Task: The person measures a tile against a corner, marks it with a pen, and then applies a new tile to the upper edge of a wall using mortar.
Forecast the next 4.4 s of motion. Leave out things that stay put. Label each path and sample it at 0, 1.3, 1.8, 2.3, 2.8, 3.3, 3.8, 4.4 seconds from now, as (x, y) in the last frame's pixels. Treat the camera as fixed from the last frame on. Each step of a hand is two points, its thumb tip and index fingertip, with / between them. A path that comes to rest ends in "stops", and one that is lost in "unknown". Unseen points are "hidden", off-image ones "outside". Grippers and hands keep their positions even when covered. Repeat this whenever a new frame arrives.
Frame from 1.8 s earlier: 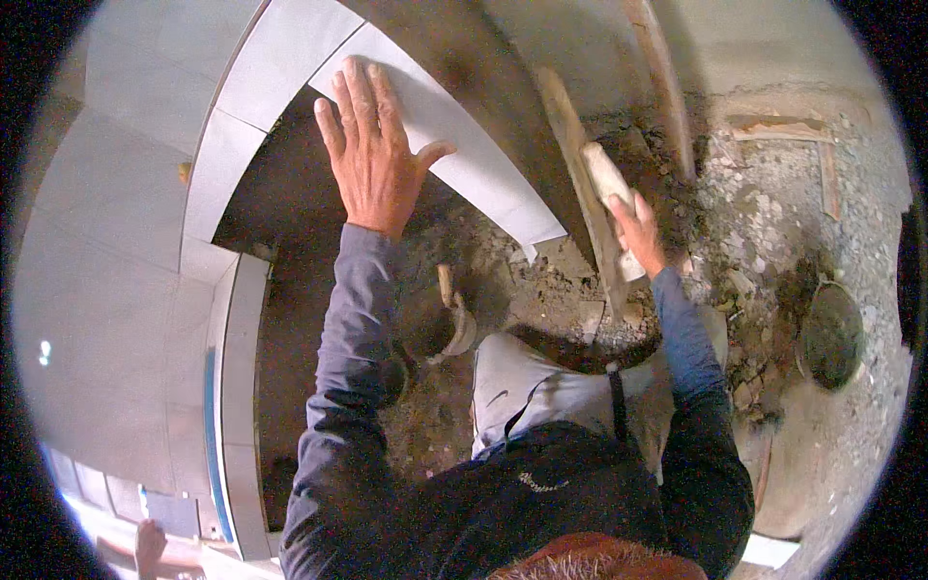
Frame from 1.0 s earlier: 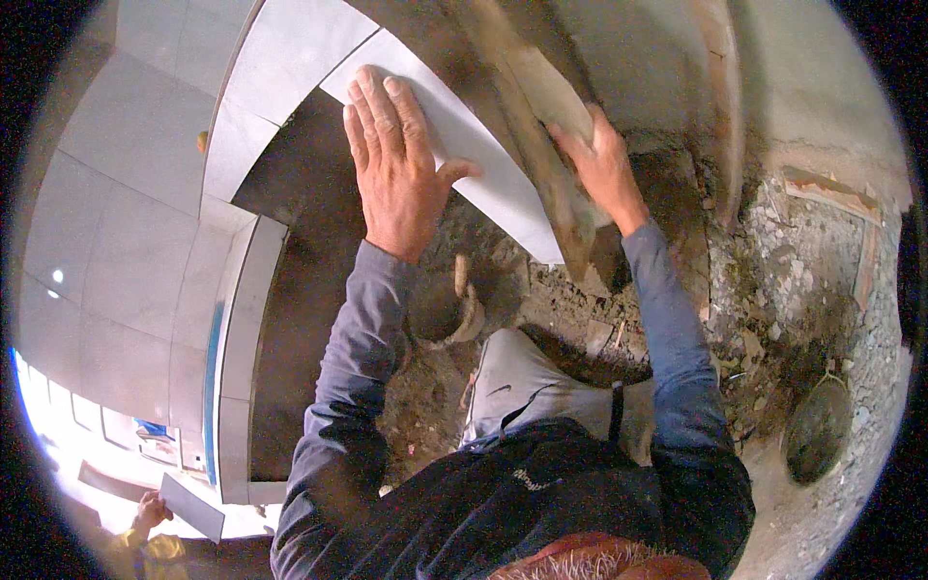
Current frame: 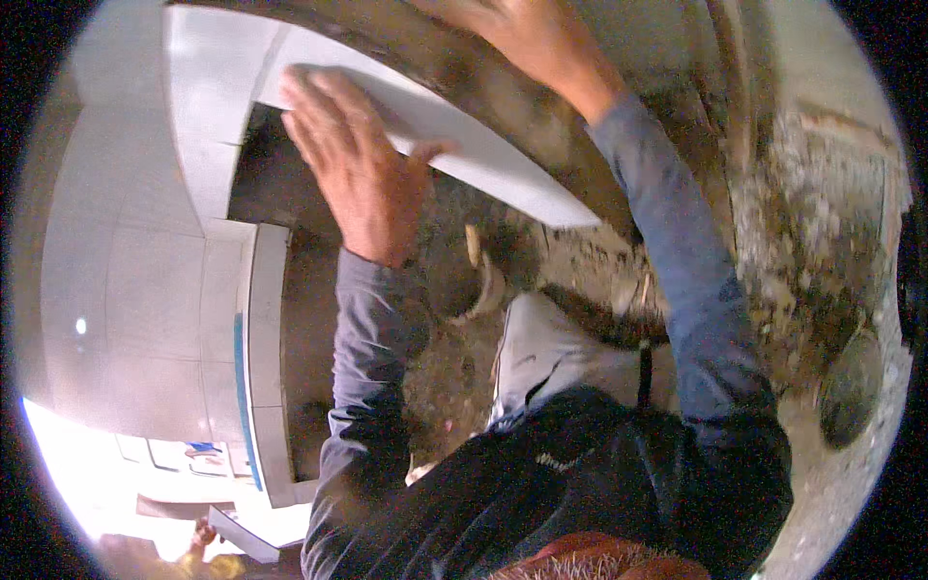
wooden plastering float: (457, 41) (466, 67) (469, 69) (450, 62) (534, 95) (650, 198) (771, 216) (788, 342)
left hand: (450, 142)/(330, 67) (451, 149)/(340, 63) (445, 155)/(333, 76) (449, 153)/(335, 70) (460, 151)/(335, 67) (456, 152)/(368, 82) (587, 189)/(606, 122) (612, 271)/(634, 232)
right hand: (435, 3)/outside (516, 81)/(532, 41) (521, 96)/(539, 60) (510, 99)/(530, 58) (558, 122)/(575, 96) (665, 186)/(664, 193) (789, 222)/(787, 216) (791, 345)/(811, 340)

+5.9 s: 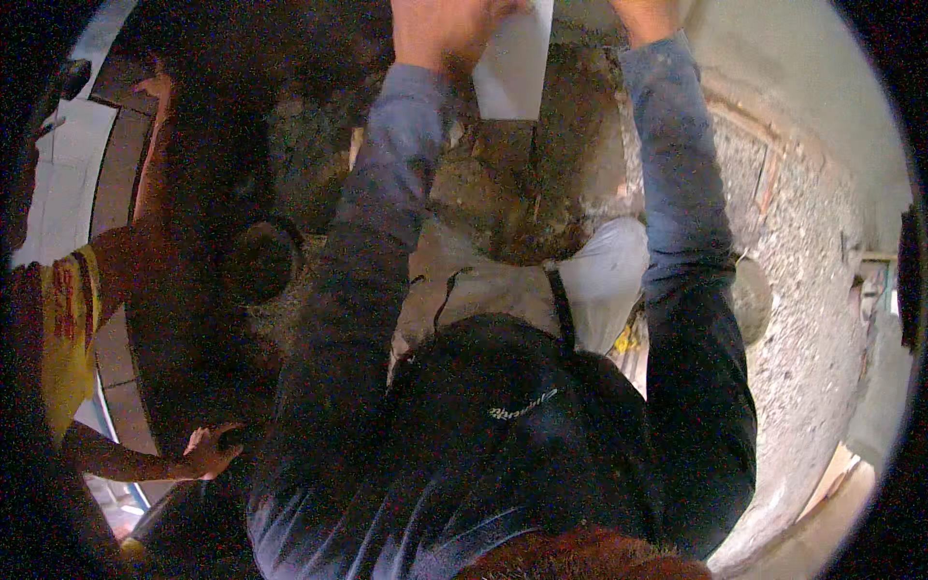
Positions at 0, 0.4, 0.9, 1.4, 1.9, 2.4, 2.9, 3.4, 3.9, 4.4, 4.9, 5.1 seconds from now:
long white cut tile: hidden hidden (649, 482) (649, 482) hidden hidden hidden hidden hidden hidden hidden (697, 480)
left hand: outside (483, 191)/(483, 186) (466, 233)/(523, 226) (470, 147)/(451, 86) (529, 247)/(557, 215) (525, 271)/(522, 246) (544, 266)/(542, 244) (517, 275)/(515, 256) (517, 270)/(515, 253) (516, 264)/(514, 250) (523, 264)/(522, 252) (499, 257)/(499, 244)

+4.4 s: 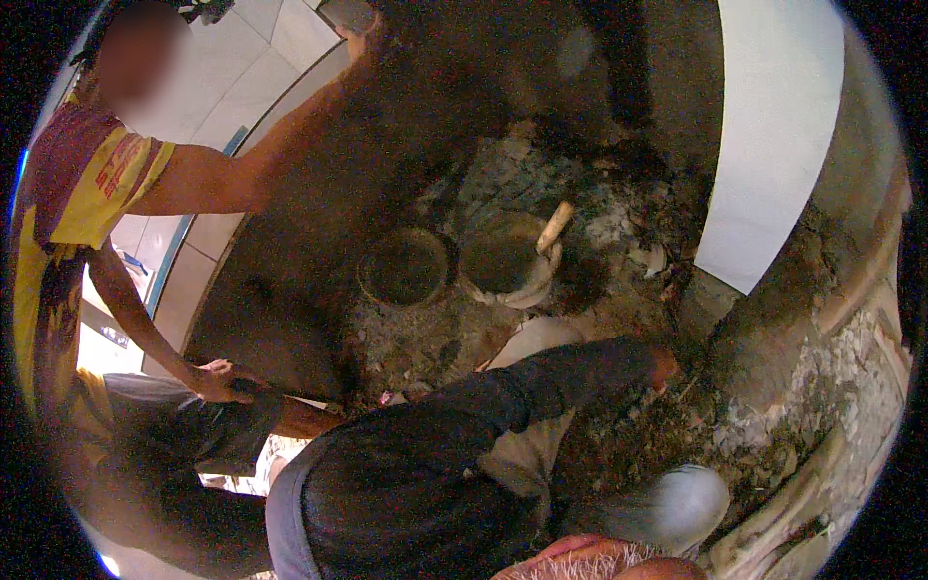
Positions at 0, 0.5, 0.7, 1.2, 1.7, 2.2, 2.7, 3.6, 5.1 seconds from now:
long white cut tile: hidden hidden outside hidden (839, 410) (736, 329) (733, 304) (777, 354) (723, 293)
left hand: (676, 388)/(680, 375) (682, 391)/(686, 380) (670, 371)/(675, 360) (668, 311)/(679, 303) (746, 371)/(786, 295) (713, 313)/(721, 289) (697, 318)/(705, 293) (741, 340)/(777, 343) (675, 291)/(672, 274)
right hand: (741, 533)/(751, 532) outside outside unknown

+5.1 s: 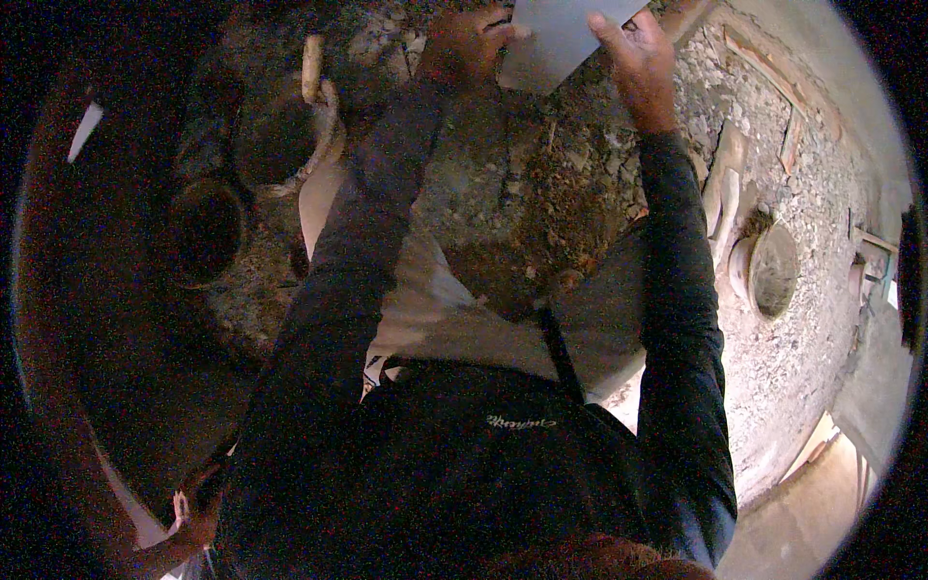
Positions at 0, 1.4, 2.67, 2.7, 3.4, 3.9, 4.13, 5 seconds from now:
long white cut tile: (558, 32) outside outside outside outside outside (613, 15) outside
black pen with white end: hidden hidden (323, 59) (323, 59) (323, 59) (345, 106) (267, 129) (588, 62)
left hand: (499, 53)/(487, 42) (555, 30)/(532, 24) (529, 7)/(531, 8) (530, 8)/(531, 8) (540, 12)/(529, 4) (540, 8)/outside (534, 12)/(521, 2) (521, 8)/outside
right hand: (598, 8)/outside (601, 12)/(626, 23) (598, 17)/(614, 25) (599, 17)/(614, 25) (406, 52)/(391, 17) (352, 100)/(353, 73) (267, 124)/(276, 115) (539, 38)/(568, 32)

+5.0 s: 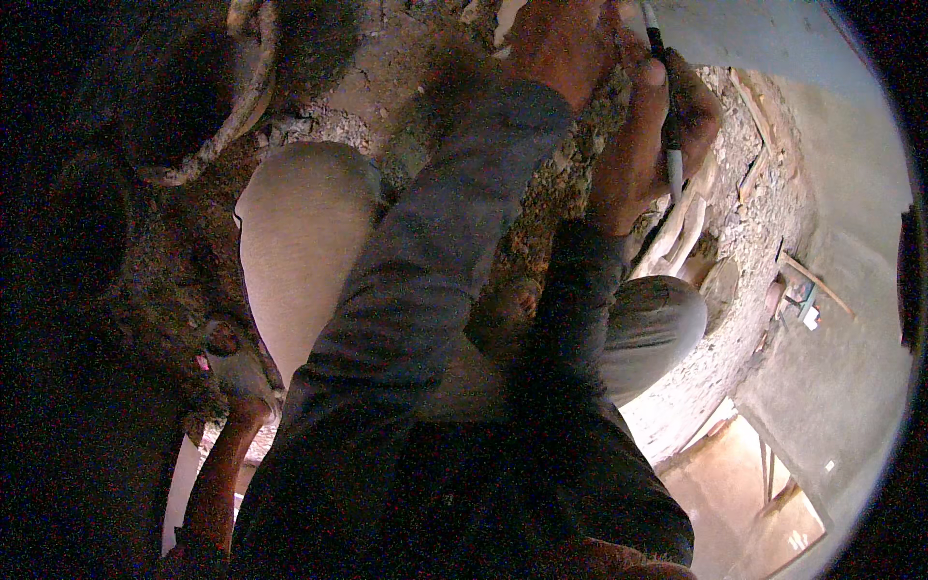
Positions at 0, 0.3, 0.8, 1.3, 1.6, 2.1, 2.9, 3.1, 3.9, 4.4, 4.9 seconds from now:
long white cut tile: (740, 32) (718, 43) (672, 47) (683, 44) (683, 42) (647, 50) (616, 60) (609, 59) (595, 72) (613, 50) (715, 22)
black pen with white end: (666, 101) (657, 110) (572, 82) (553, 143) (548, 146) (552, 151) (540, 139) (524, 139) (540, 117) (595, 134) (697, 132)
left hand: outside (605, 7)/outside (624, 10)/outside (614, 9)/outside (618, 7)/outside (618, 3)/outside outside outside (620, 3)/outside outside outside
right hand: (656, 66)/(674, 64) (696, 100)/(655, 107) (570, 95)/(575, 87) (562, 109)/(549, 135) (551, 107)/(539, 124) (558, 108)/(555, 123) (553, 110)/(542, 119) (537, 109)/(535, 117) (552, 114)/(547, 113) (619, 136)/(628, 119) (667, 146)/(684, 91)

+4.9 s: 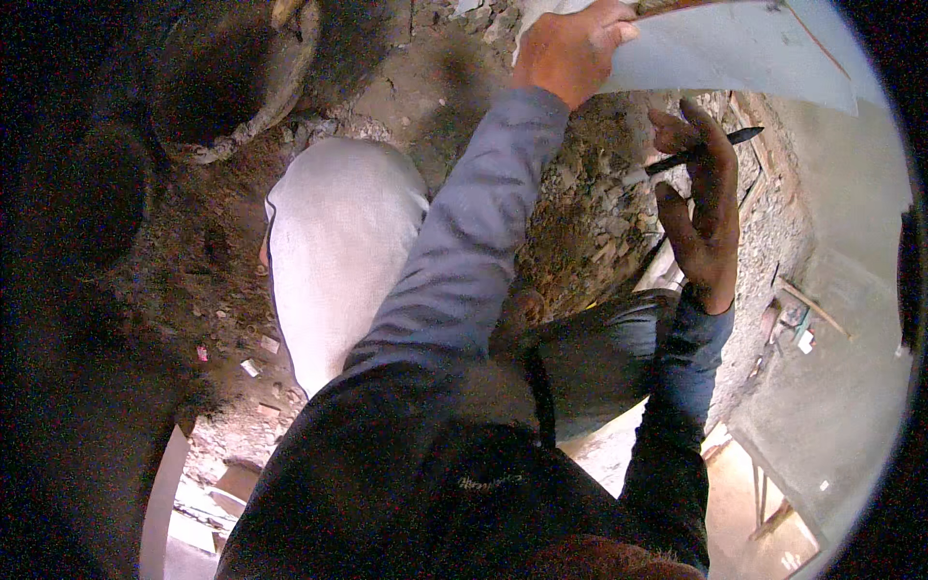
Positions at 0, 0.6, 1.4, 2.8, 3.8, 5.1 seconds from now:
long white cut tile: (718, 51) (722, 62) (743, 71) outside outside outside
black pen with white end: (699, 151) (672, 163) (671, 126) (654, 141) (682, 131) (658, 133)
left hand: (628, 28)/(622, 9) (626, 38)/(627, 20) (621, 27)/(624, 15) outside outside outside/(580, 11)
right hand: (672, 163)/(689, 112) (620, 145)/(634, 85) (648, 79)/(659, 47) (670, 123)/(667, 101) (685, 118)/(683, 91) (646, 107)/(672, 107)

